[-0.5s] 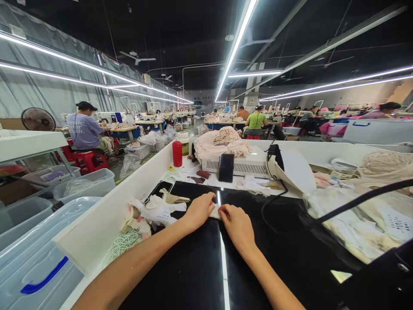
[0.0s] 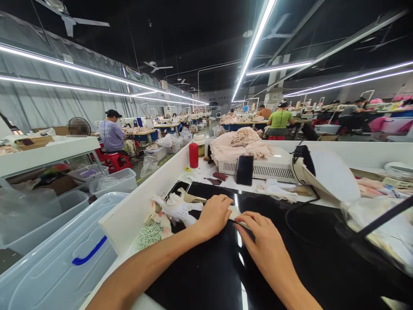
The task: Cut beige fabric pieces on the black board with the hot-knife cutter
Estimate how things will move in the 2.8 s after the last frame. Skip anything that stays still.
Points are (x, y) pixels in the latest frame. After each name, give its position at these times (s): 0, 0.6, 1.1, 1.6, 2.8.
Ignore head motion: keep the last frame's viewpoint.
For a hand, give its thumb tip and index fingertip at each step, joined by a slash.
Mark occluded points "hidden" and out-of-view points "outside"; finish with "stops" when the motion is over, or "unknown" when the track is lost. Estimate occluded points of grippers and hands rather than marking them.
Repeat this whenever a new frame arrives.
left hand: (230, 212)/(234, 205) outside outside outside outside
right hand: (240, 227)/(237, 225) outside outside outside unknown

